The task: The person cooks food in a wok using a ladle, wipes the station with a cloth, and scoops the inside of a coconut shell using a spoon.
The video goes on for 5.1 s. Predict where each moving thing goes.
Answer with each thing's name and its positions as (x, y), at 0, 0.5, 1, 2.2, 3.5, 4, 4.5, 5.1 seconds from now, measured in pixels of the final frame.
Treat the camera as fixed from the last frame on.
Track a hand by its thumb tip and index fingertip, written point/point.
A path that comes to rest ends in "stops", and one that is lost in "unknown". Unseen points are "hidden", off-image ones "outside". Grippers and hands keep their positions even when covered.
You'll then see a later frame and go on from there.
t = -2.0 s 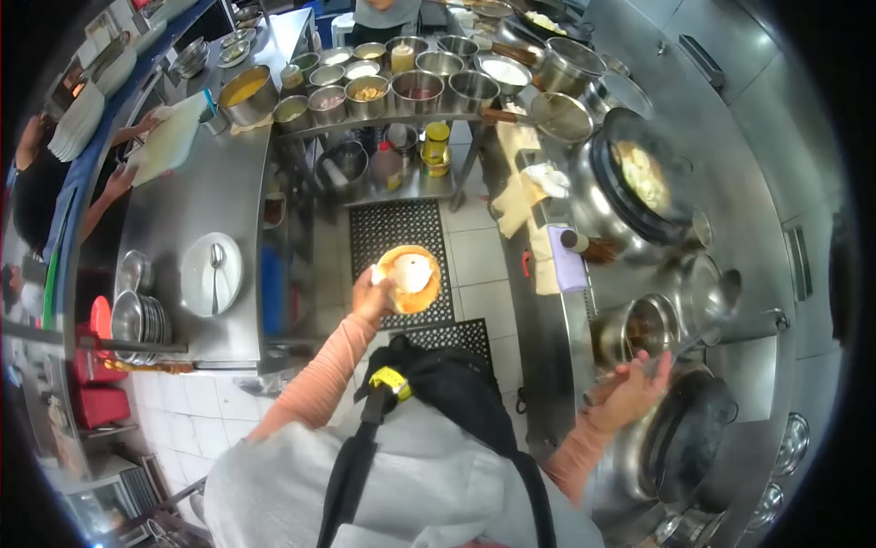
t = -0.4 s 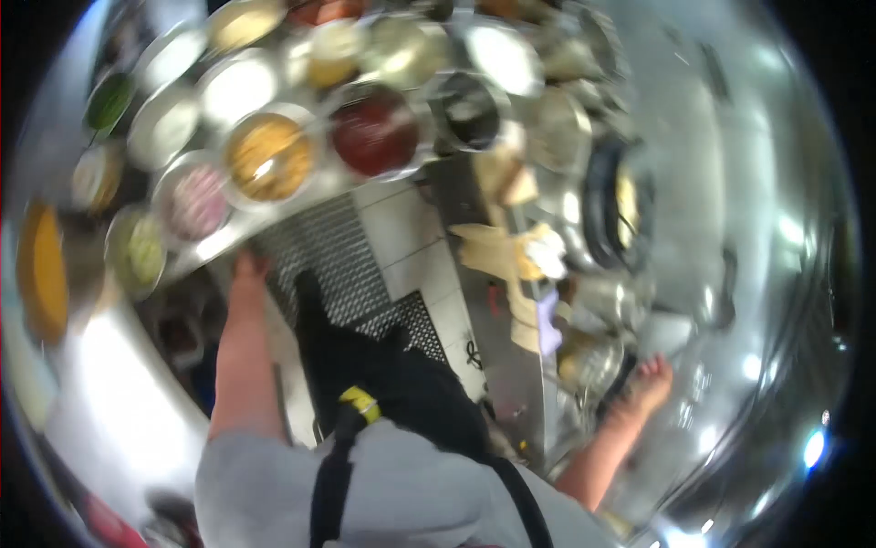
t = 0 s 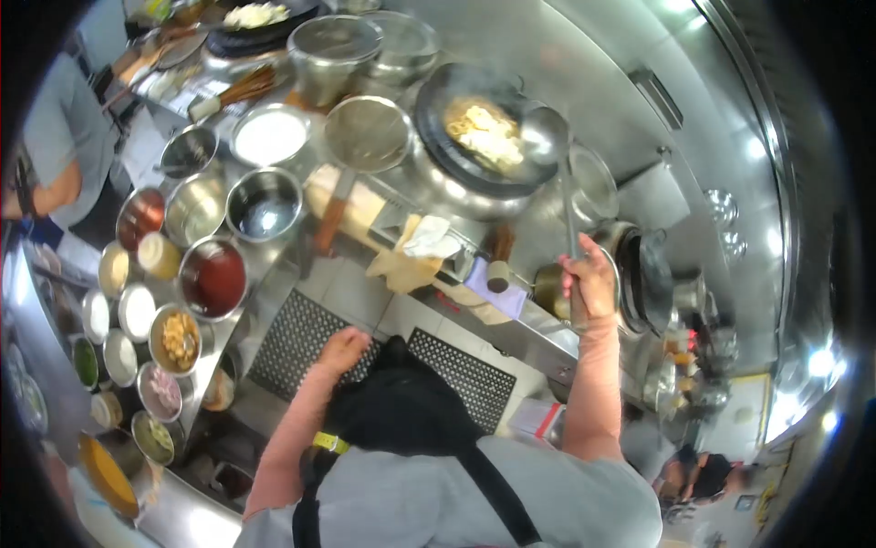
long steel ladle: (565, 192) (554, 174) (543, 139) (545, 173) (549, 177) (539, 167) (549, 160) (610, 262)
small white cloth: (431, 237) (427, 224) (425, 215) (472, 170) (470, 168) (469, 167) (434, 215) (439, 229)
left hand: (365, 338)/(365, 338) (444, 263)/(452, 218) (432, 235)/(426, 212) (490, 158)/(489, 159) (487, 157)/(486, 158) (487, 154)/(485, 160) (455, 223)/(446, 210) (450, 245)/(452, 213)
right hand: (570, 261)/(580, 236) (554, 216)/(553, 196) (552, 181)/(552, 167) (572, 270)/(572, 232) (559, 245)/(560, 221) (530, 211)/(536, 194) (545, 243)/(554, 219) (579, 306)/(594, 290)

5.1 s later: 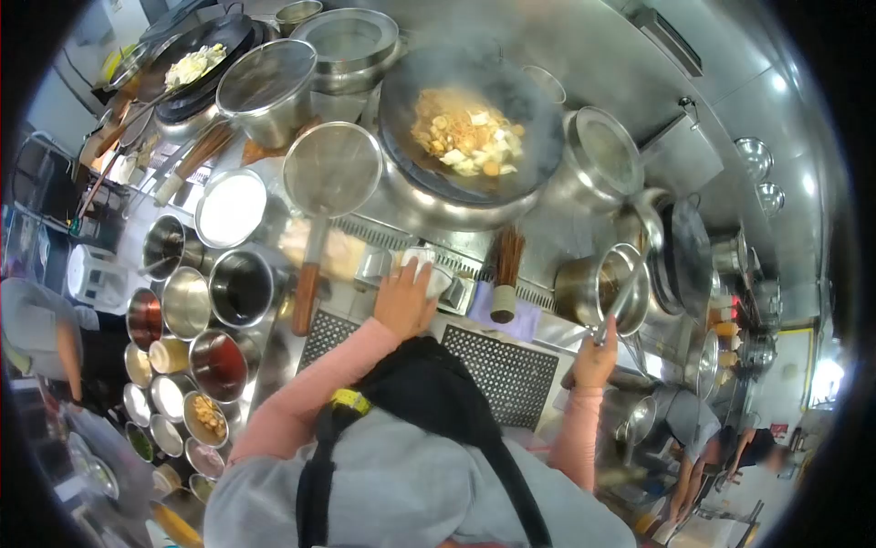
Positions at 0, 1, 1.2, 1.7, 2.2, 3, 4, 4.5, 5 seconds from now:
opened husked coconut: hidden (256, 435) (256, 435) (256, 435) hidden hidden outside outside outside
small white cloth: (423, 271) (413, 293) (413, 293) (413, 293) hidden hidden hidden hidden hidden
left hand: (431, 298)/(428, 262) (382, 453)/(364, 439) (346, 489)/(326, 479) (284, 464)/(284, 458) (259, 439)/(256, 440) (262, 443)/(266, 439) outside outside outside
right hand: (592, 339)/(611, 315) (423, 457)/(405, 441) (377, 482)/(359, 470) (341, 495)/(326, 486) (293, 441)/(281, 434) (303, 420)/(292, 414) outside outside outside

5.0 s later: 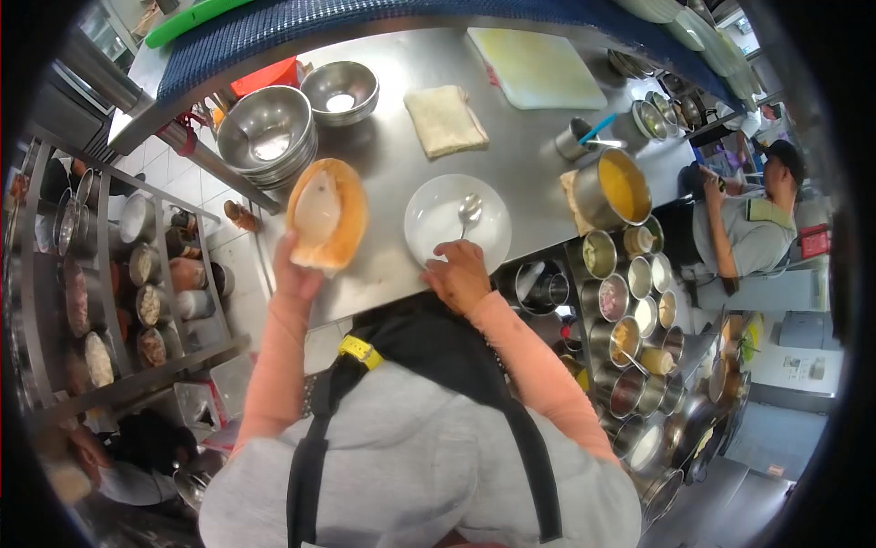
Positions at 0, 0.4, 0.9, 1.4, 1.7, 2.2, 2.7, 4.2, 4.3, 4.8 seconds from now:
opened husked coconut: (327, 214) (325, 232) (363, 228) (352, 215) (242, 251) (121, 440) (258, 385) (195, 379) (195, 381) (187, 374)
metal spoon: (465, 226) (461, 232) (470, 224) (431, 256) (460, 230) (466, 203) (390, 378) (217, 410) (215, 414) (239, 432)
left hand: (291, 232)/(312, 211) (287, 245)/(316, 219) (314, 240)/(341, 209) (316, 247)/(331, 200) (212, 300)/(214, 244) (143, 433)/(122, 468) (253, 429)/(236, 375) (193, 420)/(166, 367) (193, 422)/(167, 369) (185, 412)/(160, 366)
right hand: (429, 276)/(431, 267) (469, 252)/(469, 251) (462, 235)/(476, 242) (462, 293)/(456, 274) (480, 279)/(470, 258) (488, 249)/(475, 222) (461, 455)/(420, 416) (273, 437)/(241, 435) (270, 440)/(239, 439) (296, 457)/(265, 454)

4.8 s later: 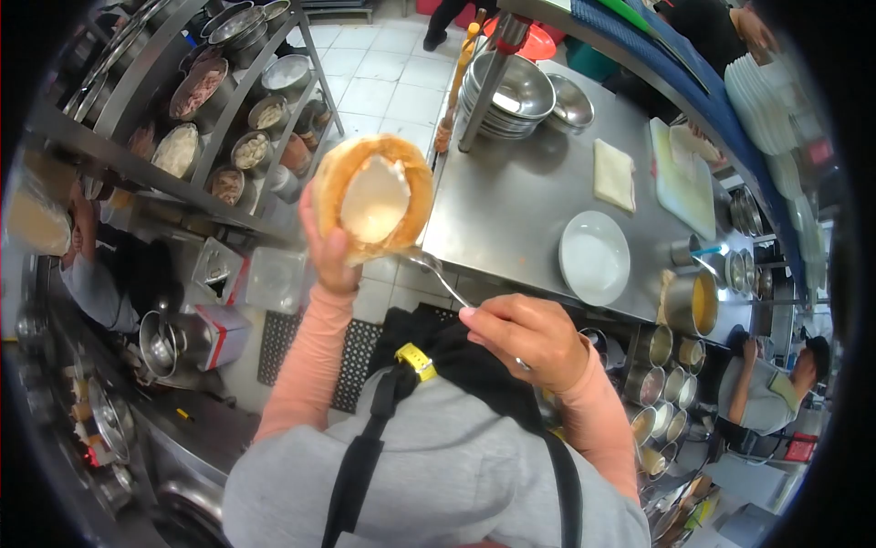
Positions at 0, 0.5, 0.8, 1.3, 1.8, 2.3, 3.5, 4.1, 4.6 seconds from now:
opened husked coconut: (372, 199) (358, 189) (434, 218) (460, 245) (456, 251) (456, 248) hidden (459, 255) (462, 254)
metal spoon: (439, 278) (509, 280) (590, 286) (570, 282) (535, 246) (477, 241) (475, 274) (534, 271) (490, 245)
left hand: (337, 230)/(321, 175) (317, 209)/(332, 178) (398, 233)/(399, 206) (437, 227)/(445, 218) (451, 232)/(451, 226) (451, 229)/(450, 224) unknown
right hand: (477, 338)/(470, 312) (502, 336)/(515, 313) (579, 330)/(592, 315) (618, 332)/(591, 312) (546, 288)/(537, 268) (501, 279)/(493, 252) (503, 309)/(491, 285) (556, 314)/(548, 289) (512, 283)/(505, 259)

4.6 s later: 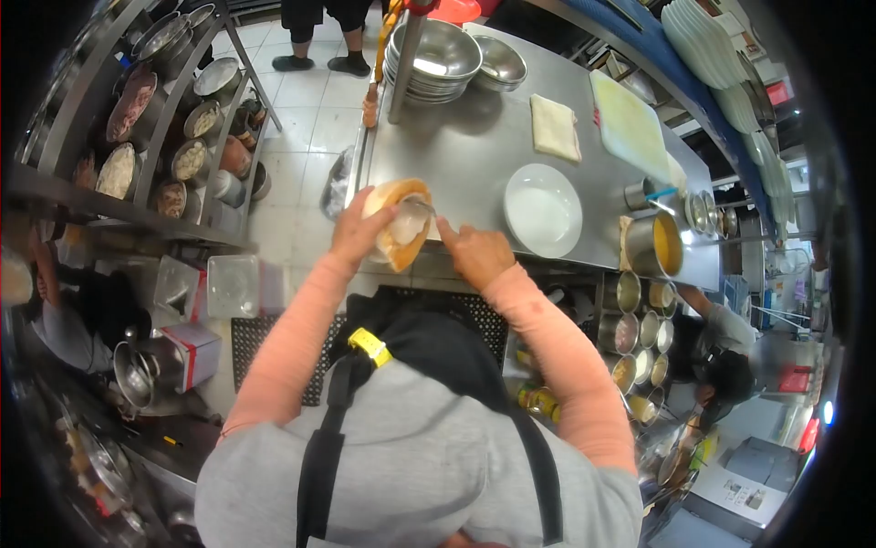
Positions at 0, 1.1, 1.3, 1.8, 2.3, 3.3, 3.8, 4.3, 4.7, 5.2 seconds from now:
opened husked coconut: (400, 223) (397, 222) (396, 225) (395, 227) (409, 212) (416, 197) (416, 197) (424, 198) (426, 196) (418, 196)
metal spoon: (427, 210) (413, 224) (421, 214) (410, 245) (425, 201) (429, 189) (422, 224) (450, 199) (438, 210) (428, 229)
left hand: (394, 208)/(387, 192) (383, 213)/(370, 196) (390, 218)/(368, 198) (390, 229)/(364, 205) (377, 216)/(389, 195) (375, 203)/(403, 184) (375, 200)/(401, 181) (395, 212)/(383, 174) (399, 211)/(385, 171) (374, 196)/(406, 177)
right hand: (456, 244)/(445, 221) (439, 265)/(427, 239) (444, 249)/(438, 225) (435, 286)/(424, 260) (441, 250)/(438, 217) (444, 236)/(436, 210) (449, 268)/(437, 241) (469, 235)/(457, 212) (455, 259)/(446, 234) (458, 266)/(444, 241)

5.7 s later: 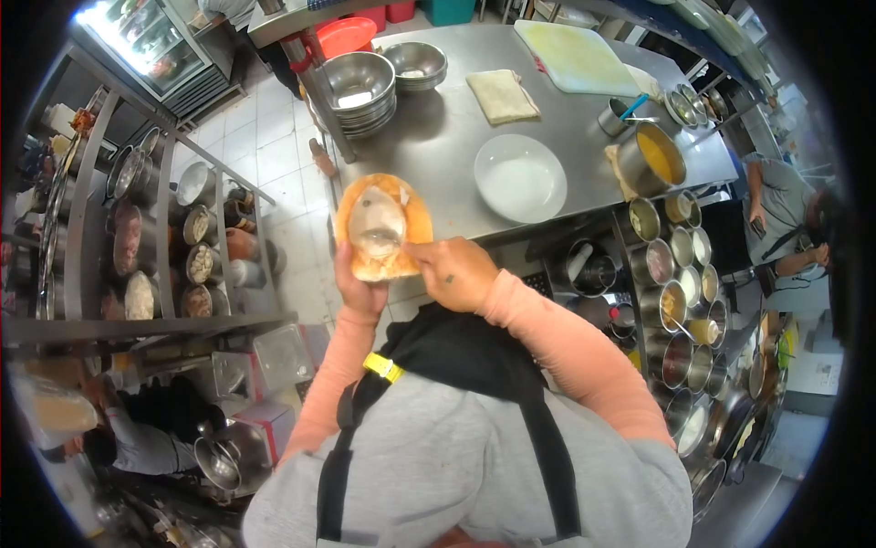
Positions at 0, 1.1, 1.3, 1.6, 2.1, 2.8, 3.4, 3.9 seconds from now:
opened husked coconut: (383, 226) (375, 237) (376, 223) (378, 214) (386, 235) (396, 239) (398, 237) (400, 229)
metal spoon: (393, 244) (390, 257) (392, 219) (385, 210) (405, 223) (407, 221) (410, 239) (417, 240)
left hand: (342, 241)/(366, 214) (334, 230)/(361, 209) (339, 226)/(354, 201) (347, 222)/(356, 201) (367, 216)/(378, 212) (377, 228)/(378, 220) (373, 236)/(360, 237) (387, 228)/(359, 225)
right hand: (424, 261)/(407, 245) (433, 273)/(414, 263) (426, 244)/(409, 233) (417, 249)/(404, 222) (438, 240)/(420, 223) (435, 245)/(419, 228) (436, 267)/(424, 246) (440, 265)/(430, 245)

